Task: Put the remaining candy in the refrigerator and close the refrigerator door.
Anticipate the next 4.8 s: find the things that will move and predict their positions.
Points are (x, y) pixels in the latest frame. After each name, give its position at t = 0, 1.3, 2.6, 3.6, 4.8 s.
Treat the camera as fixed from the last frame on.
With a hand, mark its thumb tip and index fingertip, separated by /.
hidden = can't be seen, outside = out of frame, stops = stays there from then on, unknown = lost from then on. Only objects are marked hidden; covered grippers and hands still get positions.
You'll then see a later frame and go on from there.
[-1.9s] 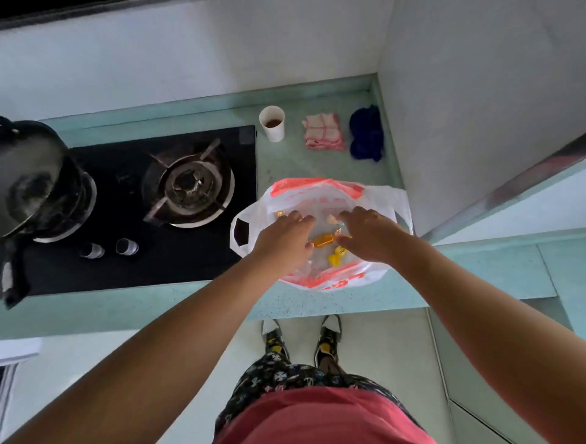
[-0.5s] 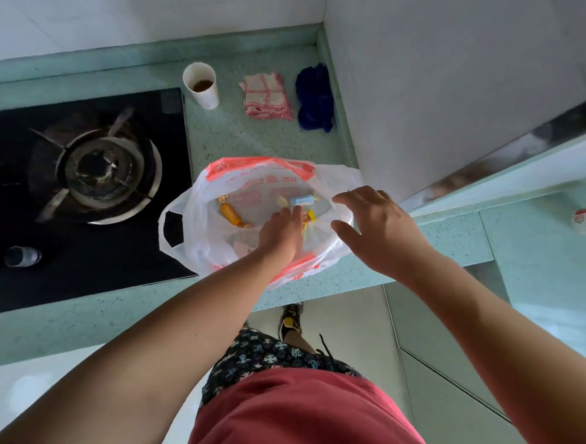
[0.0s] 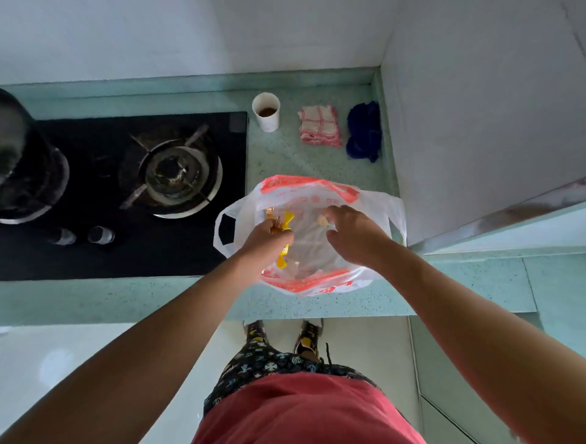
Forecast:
yellow and gold wrapped candies: (283, 234) (174, 230) outside hidden hidden
blue and orange wrapped candies: (324, 221) hidden (99, 382) outside hidden
left hand: (292, 238)/(288, 236) (192, 236)/(187, 238) outside unknown
right hand: (334, 231)/(328, 214) (284, 229)/(285, 210) (116, 392)/(102, 392) unknown

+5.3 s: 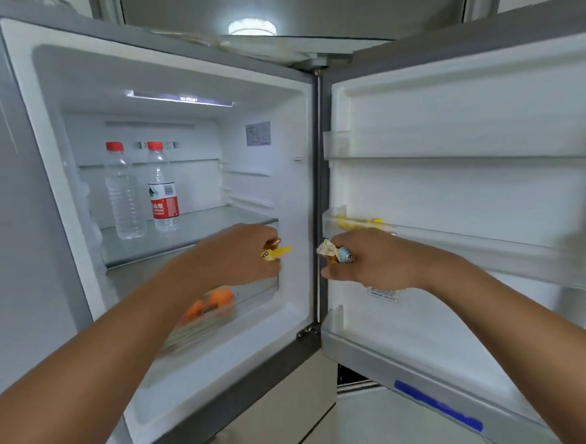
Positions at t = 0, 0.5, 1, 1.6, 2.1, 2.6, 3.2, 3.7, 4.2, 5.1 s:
yellow and gold wrapped candies: (273, 251) (353, 191) (368, 185) (386, 193) (407, 202) (399, 226) stops
blue and orange wrapped candies: (336, 254) (408, 191) (412, 191) (412, 226) (418, 243) (418, 243) (418, 243) (418, 243) (418, 243) hidden
upper refrigerator door: (453, 224) (453, 224) (453, 224) (453, 224) (453, 224) (453, 224) (453, 224) (453, 224) (485, 240) (355, 293)
left hand: (279, 262)/(267, 253) (362, 210)/(339, 206) (374, 204)/(351, 198) (387, 213)/(370, 205) (411, 223)/(389, 214) (420, 220)/(415, 215) (536, 257)/(528, 244) outside outside/(579, 296) (352, 427)/(312, 305)
right hand: (320, 271)/(343, 270) (395, 210)/(417, 209) (397, 210)/(412, 209) (397, 220)/(405, 212) (427, 202)/(433, 205) (461, 207)/(460, 213) (558, 250)/(559, 248) outside outside (393, 283)/(358, 207)

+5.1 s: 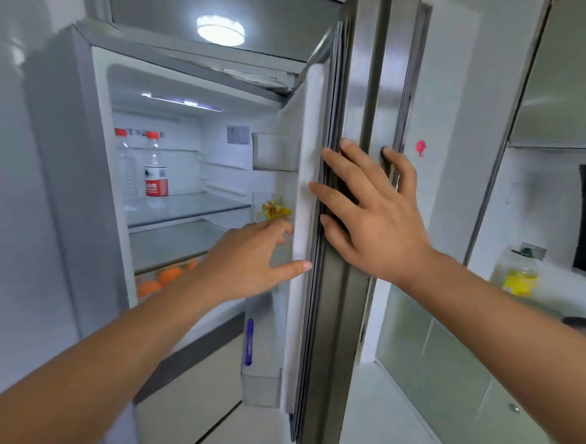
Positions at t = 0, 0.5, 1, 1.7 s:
upper refrigerator door: (316, 229) (239, 210) (215, 194) (212, 184)
left hand: (314, 265)/(295, 233) (205, 284)/(185, 216) (135, 264)/(104, 217) (128, 257)/(101, 218)
right hand: (332, 208)/(321, 182) (185, 188)/(173, 169) (114, 184)/(104, 127) (104, 178)/(82, 133)

